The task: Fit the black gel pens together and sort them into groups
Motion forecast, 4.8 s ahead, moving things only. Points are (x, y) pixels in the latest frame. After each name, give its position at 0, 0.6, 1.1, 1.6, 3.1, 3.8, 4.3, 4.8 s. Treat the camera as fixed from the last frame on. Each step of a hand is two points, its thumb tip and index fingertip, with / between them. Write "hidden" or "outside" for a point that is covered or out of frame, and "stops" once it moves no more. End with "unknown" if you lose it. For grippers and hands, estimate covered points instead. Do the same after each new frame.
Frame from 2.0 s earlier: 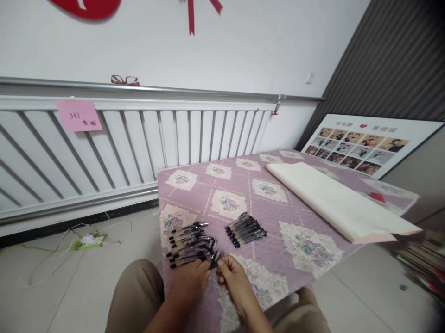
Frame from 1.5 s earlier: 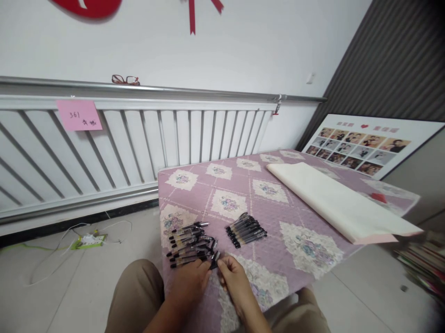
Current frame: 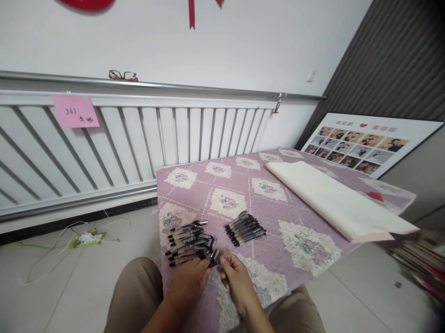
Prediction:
black gel pen: (211, 265) (211, 263) (210, 262) (205, 256) hidden hidden hidden hidden
black gel pen: (250, 238) (250, 238) (250, 238) (250, 238) (245, 240) (242, 235) (214, 266) (214, 266)
left hand: (206, 269)/(210, 262) (206, 268)/(210, 262) (204, 266)/(209, 262) (199, 260)/(203, 254) (206, 262)/(210, 260) (205, 262)/(211, 260) (212, 274)/(220, 270) (210, 268)/(214, 263)
right hand: (219, 256)/(221, 262) (231, 254)/(232, 254) (224, 257)/(222, 256) (212, 255)/(214, 256) (260, 243)/(255, 237) (250, 246)/(248, 241) (218, 267)/(214, 264) (222, 263)/(219, 260)

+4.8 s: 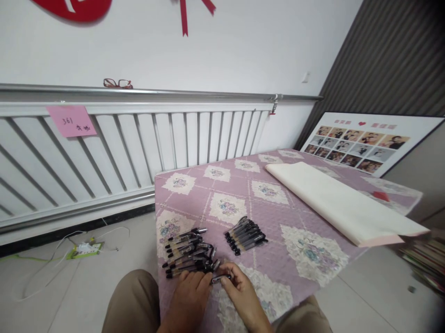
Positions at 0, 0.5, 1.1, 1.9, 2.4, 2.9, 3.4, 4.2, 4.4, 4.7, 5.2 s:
right hand: (221, 276)/(219, 272) (217, 270)/(221, 282) (230, 264)/(230, 267) (226, 277)/(218, 273) (226, 271)/(227, 284) (220, 275)/(222, 289) (221, 275)/(221, 286) (221, 279)/(218, 274) (220, 276)/(219, 280) (221, 280)/(217, 274) (221, 280)/(218, 274)

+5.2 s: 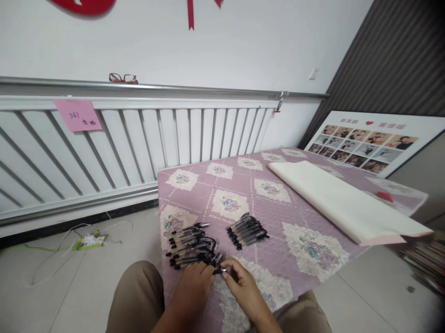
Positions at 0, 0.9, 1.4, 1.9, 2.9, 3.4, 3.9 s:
black gel pen: (214, 272) (213, 271) (205, 274) (199, 275) (204, 278) stops
left hand: (209, 275)/(214, 271) (208, 274)/(214, 268) (216, 277)/(218, 273) (210, 275)/(214, 278) (200, 279)/(204, 277) stops
right hand: (224, 272)/(220, 266) (229, 266)/(227, 264) (223, 274)/(219, 271) (234, 262)/(231, 259) (223, 270)/(217, 268) stops

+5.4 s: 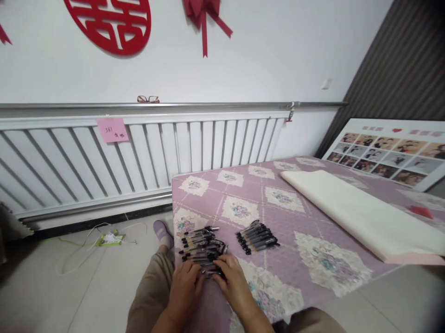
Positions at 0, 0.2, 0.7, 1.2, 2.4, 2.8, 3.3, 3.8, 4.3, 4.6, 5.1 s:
black gel pen: (262, 248) (262, 248) (262, 248) (263, 251) (258, 270) (247, 273) (236, 276) (230, 284) stops
clear and black pen cap: hidden hidden hidden (284, 243) (300, 260) (283, 260) (293, 251) (268, 258) (276, 259) stops
left hand: (200, 276)/(203, 271) (196, 282)/(199, 272) (197, 273)/(201, 268) (236, 294)/(241, 295) (260, 272)/(265, 270) (252, 273)/(256, 277) (247, 274)/(250, 279) (238, 285)/(243, 283) (237, 283)/(241, 279) stops
right hand: (218, 275)/(214, 264) (223, 280)/(219, 269) (222, 273)/(220, 272) (287, 245)/(283, 243) (278, 263)/(274, 262) (257, 263)/(259, 270) (270, 252)/(267, 254) (253, 264)/(250, 261) (245, 271)/(247, 283) (245, 270)/(249, 284) (246, 273)/(247, 279)

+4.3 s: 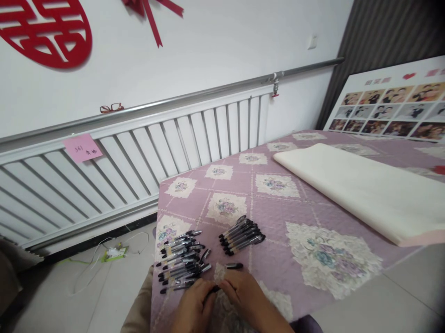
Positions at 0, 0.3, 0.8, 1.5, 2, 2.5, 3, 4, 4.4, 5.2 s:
black gel pen: (210, 292) (211, 292) (210, 293) (210, 292) (210, 292) (211, 291) (209, 289) (208, 291) (194, 287) (181, 290)
clear and black pen cap: (235, 266) (235, 266) (235, 266) (235, 266) (235, 266) (235, 266) (235, 266) (235, 266) (233, 268) (202, 276)
left hand: (211, 295)/(219, 288) (214, 293)/(223, 288) (213, 295)/(221, 289) (212, 295)/(219, 289) (213, 294)/(221, 290) (212, 295)/(220, 289) (209, 295)/(217, 279) (213, 287)/(221, 281) (214, 283)/(221, 286) (193, 299)/(201, 297)
right hand: (220, 279)/(225, 292) (219, 278)/(225, 294) (220, 281)/(223, 289) (222, 284)/(222, 291) (221, 283)/(222, 289) (221, 280)/(225, 290) (224, 284)/(220, 284) (222, 286)/(216, 286) (240, 270)/(233, 265) (212, 281)/(206, 279)

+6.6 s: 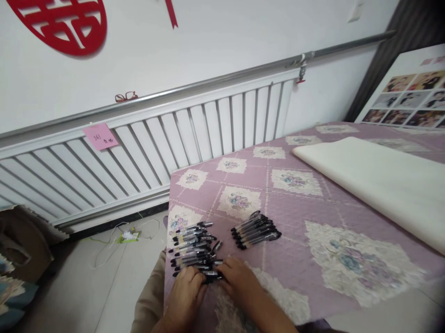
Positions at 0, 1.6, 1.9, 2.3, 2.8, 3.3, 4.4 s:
black gel pen: (199, 273) (195, 278) (193, 279) stops
black gel pen: (261, 240) (259, 242) (255, 250) (255, 249) (226, 280) (224, 287) (223, 285)
left hand: (202, 283)/(206, 282) (216, 294)/(227, 292) (217, 294)/(227, 291) (219, 294)/(228, 289) (214, 293)/(225, 284) (215, 293)/(227, 282) (222, 288)/(227, 290)
right hand: (222, 282)/(216, 273) (274, 243)/(268, 232) (274, 251)/(267, 241) (272, 256)/(267, 250) (240, 284)/(237, 282) (233, 289)/(230, 286) (232, 281)/(229, 283)

